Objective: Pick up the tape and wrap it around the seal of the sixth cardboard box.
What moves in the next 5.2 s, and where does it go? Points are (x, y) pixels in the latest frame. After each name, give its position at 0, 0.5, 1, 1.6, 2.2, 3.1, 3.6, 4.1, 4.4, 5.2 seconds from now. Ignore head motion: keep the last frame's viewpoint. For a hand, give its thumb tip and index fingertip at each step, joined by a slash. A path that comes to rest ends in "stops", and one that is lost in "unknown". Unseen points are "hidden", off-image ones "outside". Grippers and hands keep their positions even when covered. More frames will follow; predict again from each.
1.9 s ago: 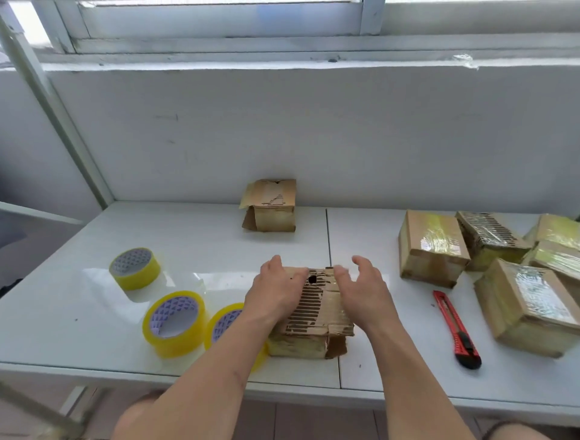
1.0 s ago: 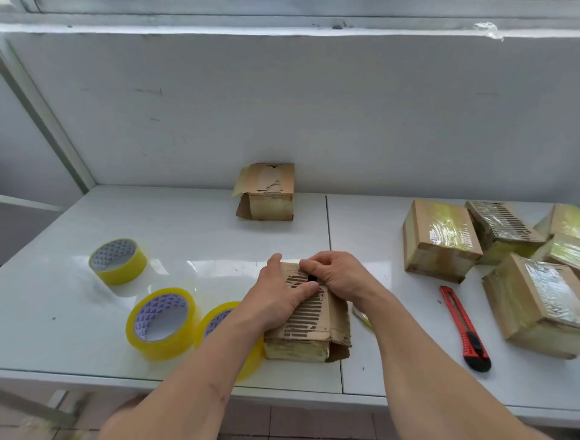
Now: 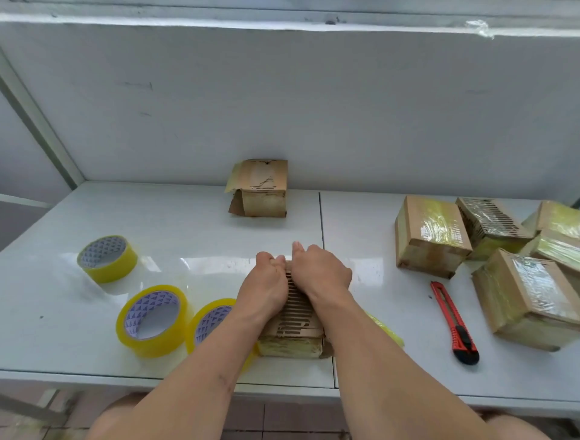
cardboard box with torn corrugated top: (295, 313) (294, 312) (292, 312) (282, 330) (282, 330) (285, 315) (282, 316) (280, 325) (292, 314) (304, 325)
yellow packing tape roll: (216, 328) (216, 328) (209, 346) (259, 265) (307, 320) (314, 320) (313, 322) (324, 371) (316, 434) outside
left hand: (279, 254)/(276, 262) (279, 247)/(277, 256) (230, 305)/(240, 302) (261, 233)/(268, 221) (311, 221)/(310, 230) (311, 260)/(303, 259) (324, 244)/(313, 251) (334, 266)/(313, 275) (336, 260)/(315, 267) (334, 265)/(316, 258)
right hand: (303, 239)/(306, 254) (305, 234)/(307, 253) (295, 243)/(299, 259) (299, 237)/(275, 261) (292, 258)/(296, 270) (298, 263)/(302, 277) (297, 263)/(302, 279) (307, 299)/(305, 309) (302, 337)/(306, 349) (296, 371)/(303, 381)

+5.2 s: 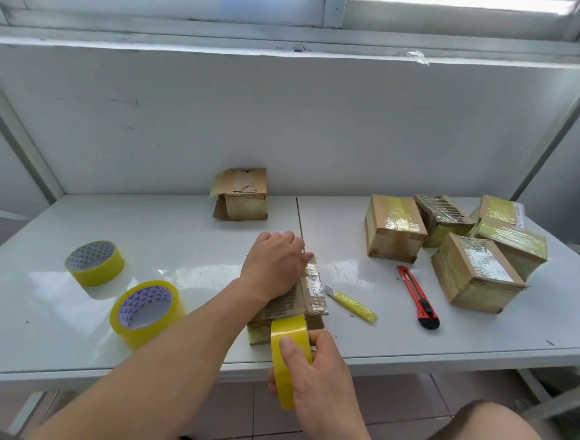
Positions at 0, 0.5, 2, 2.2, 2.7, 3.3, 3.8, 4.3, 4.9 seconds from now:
cardboard box with torn corrugated top: (288, 301) (279, 287) (285, 268) (284, 263) (283, 261) (283, 261) (283, 261) (283, 261) (277, 264)
yellow packing tape roll: (291, 360) (286, 340) (286, 339) (286, 333) (291, 333) (290, 336) (291, 337) (291, 338) (286, 341)
yellow tape-wrapped blade: (352, 305) (352, 305) (352, 305) (352, 305) (352, 305) (336, 293) (319, 278) (318, 300) (353, 291)
left hand: (312, 251)/(296, 248) (306, 270)/(288, 239) (309, 279)/(283, 239) (308, 271)/(284, 234) (266, 268)/(263, 285) (290, 297)/(291, 302) (285, 297)/(288, 298) (286, 294)/(290, 295) (285, 296)/(288, 299)
right hand: (283, 333)/(290, 343) (276, 318)/(279, 325) (279, 308)/(277, 320) (280, 299)/(278, 314) (317, 276)/(304, 309) (339, 299)/(337, 296) (308, 272)/(300, 268) (331, 301)/(314, 294) (280, 283)/(277, 264)

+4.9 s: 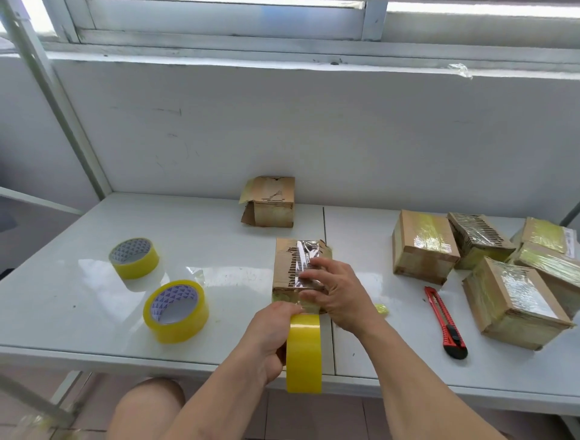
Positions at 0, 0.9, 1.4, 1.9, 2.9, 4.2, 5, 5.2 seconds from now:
cardboard box with torn corrugated top: (299, 274) (303, 267) (303, 267) (303, 267) (302, 272) (308, 274) (305, 293) (302, 294)
yellow packing tape roll: (304, 353) (303, 340) (307, 307) (307, 287) (304, 297) (304, 339) (309, 360) (312, 372)
left hand: (305, 308)/(308, 311) (290, 284)/(298, 292) (305, 205)/(307, 210) (306, 223)/(305, 229) (339, 241)/(324, 249) (340, 299)/(317, 255) (333, 288)/(320, 277) (335, 285)/(314, 282)
right hand: (301, 294)/(299, 274) (330, 279)/(323, 317) (300, 273)/(299, 287) (300, 252)/(300, 264) (302, 261)/(304, 280) (298, 317)/(300, 325) (300, 328)/(302, 339) (304, 329)/(308, 346)

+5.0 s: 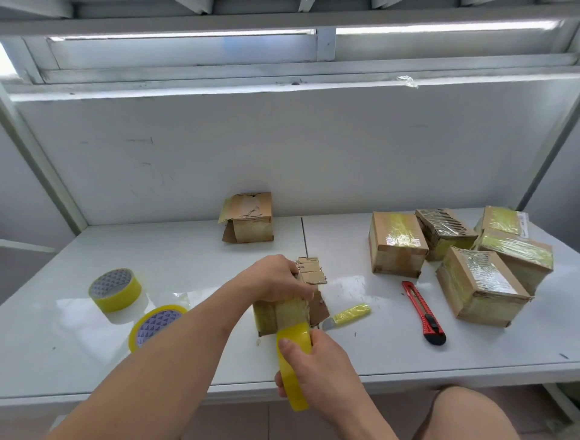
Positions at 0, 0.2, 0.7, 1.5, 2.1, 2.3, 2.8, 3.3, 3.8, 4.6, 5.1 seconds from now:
cardboard box with torn corrugated top: (288, 301) (285, 302) (285, 301) (293, 301) (286, 289) (285, 291) (279, 286) (279, 292) (282, 296) (279, 296) (279, 305)
yellow packing tape roll: (295, 365) (299, 375) (298, 365) (299, 360) (296, 348) (296, 342) (298, 349) (296, 339) (296, 344) (299, 374) (299, 364)
left hand: (313, 293)/(301, 285) (314, 289)/(295, 290) (325, 277)/(292, 293) (318, 260)/(286, 265) (314, 275)/(287, 257) (310, 268)/(286, 256) (304, 254)/(278, 261) (303, 251)/(277, 270) (304, 268)/(280, 264) (308, 282)/(281, 281) (312, 278)/(286, 293)
right hand: (284, 335)/(288, 345) (287, 335)/(294, 351) (285, 337)/(289, 348) (287, 333)/(290, 344) (286, 320)/(290, 333) (288, 312)/(291, 327) (288, 312)/(292, 334) (285, 305)/(290, 324) (285, 322)/(287, 328) (284, 338)/(290, 353) (284, 331)/(289, 345)

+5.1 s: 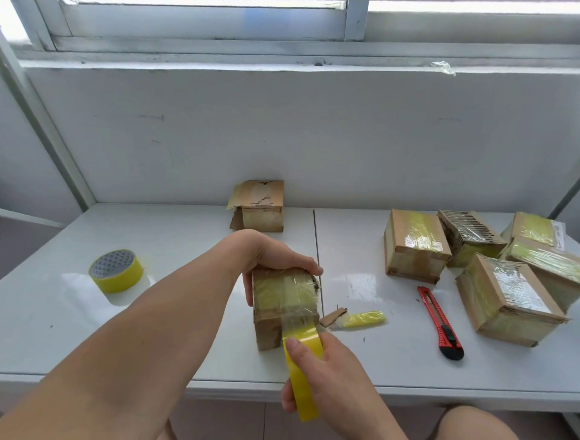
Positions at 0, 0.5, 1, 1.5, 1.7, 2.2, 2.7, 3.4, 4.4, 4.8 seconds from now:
cardboard box with torn corrugated top: (285, 304) (286, 303) (287, 298) (286, 297) (286, 291) (285, 294) (289, 294) (288, 293) (287, 283) (290, 284)
yellow packing tape roll: (304, 372) (299, 366) (297, 354) (297, 349) (300, 342) (300, 355) (302, 353) (301, 361) (292, 348) (295, 347)
left hand: (323, 277)/(293, 291) (323, 255)/(287, 263) (336, 297)/(290, 254) (316, 264)/(288, 258) (317, 257)/(285, 255) (313, 260)/(285, 272) (313, 250)/(280, 246) (318, 270)/(289, 257) (307, 251)/(289, 242) (304, 253)/(285, 241)
right hand: (289, 334)/(294, 349) (286, 332)/(291, 345) (284, 337)/(287, 333) (291, 309)/(292, 326) (293, 303)/(295, 322) (294, 315)/(296, 336) (293, 310)/(300, 332) (289, 332)/(291, 339) (284, 313)/(284, 329) (283, 305)/(283, 328)

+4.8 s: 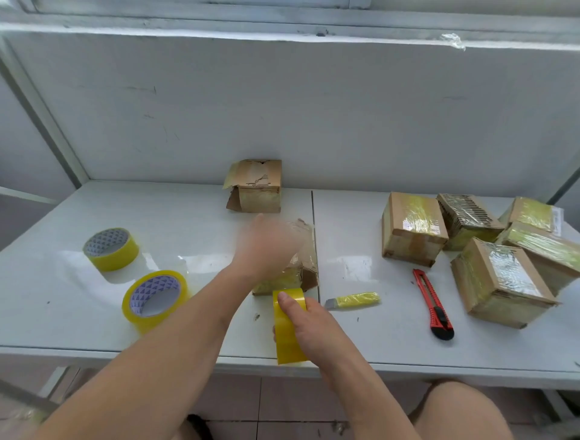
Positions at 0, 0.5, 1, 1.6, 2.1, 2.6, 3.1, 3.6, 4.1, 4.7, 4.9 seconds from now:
cardboard box with torn corrugated top: (286, 265) (283, 254) (283, 254) (283, 254) (283, 254) (283, 254) (281, 257) (280, 248) stops
yellow packing tape roll: (290, 326) (293, 325) (293, 327) (295, 327) (295, 329) (292, 330) (279, 339) (272, 322) stops
yellow tape-wrapped blade: (353, 301) (333, 304) (336, 299) (313, 269) (302, 277) (347, 304) stops
left hand: (301, 234)/(282, 222) (279, 284)/(283, 295) (286, 284)/(286, 288) (290, 286)/(291, 291) (288, 288)/(292, 288) (288, 286)/(292, 287) (280, 292)/(283, 295) (269, 279)/(272, 283) (272, 287)/(263, 255) (272, 285)/(279, 284) (274, 281)/(281, 286)
right hand: (279, 285)/(278, 308) (343, 300)/(337, 283) (337, 297)/(338, 296) (305, 269)/(298, 265) (303, 282)/(291, 274) (310, 258)/(307, 242) (282, 274)/(282, 258) (285, 262)/(281, 258) (286, 283)/(278, 288) (283, 286)/(289, 268) (281, 287)/(279, 282)

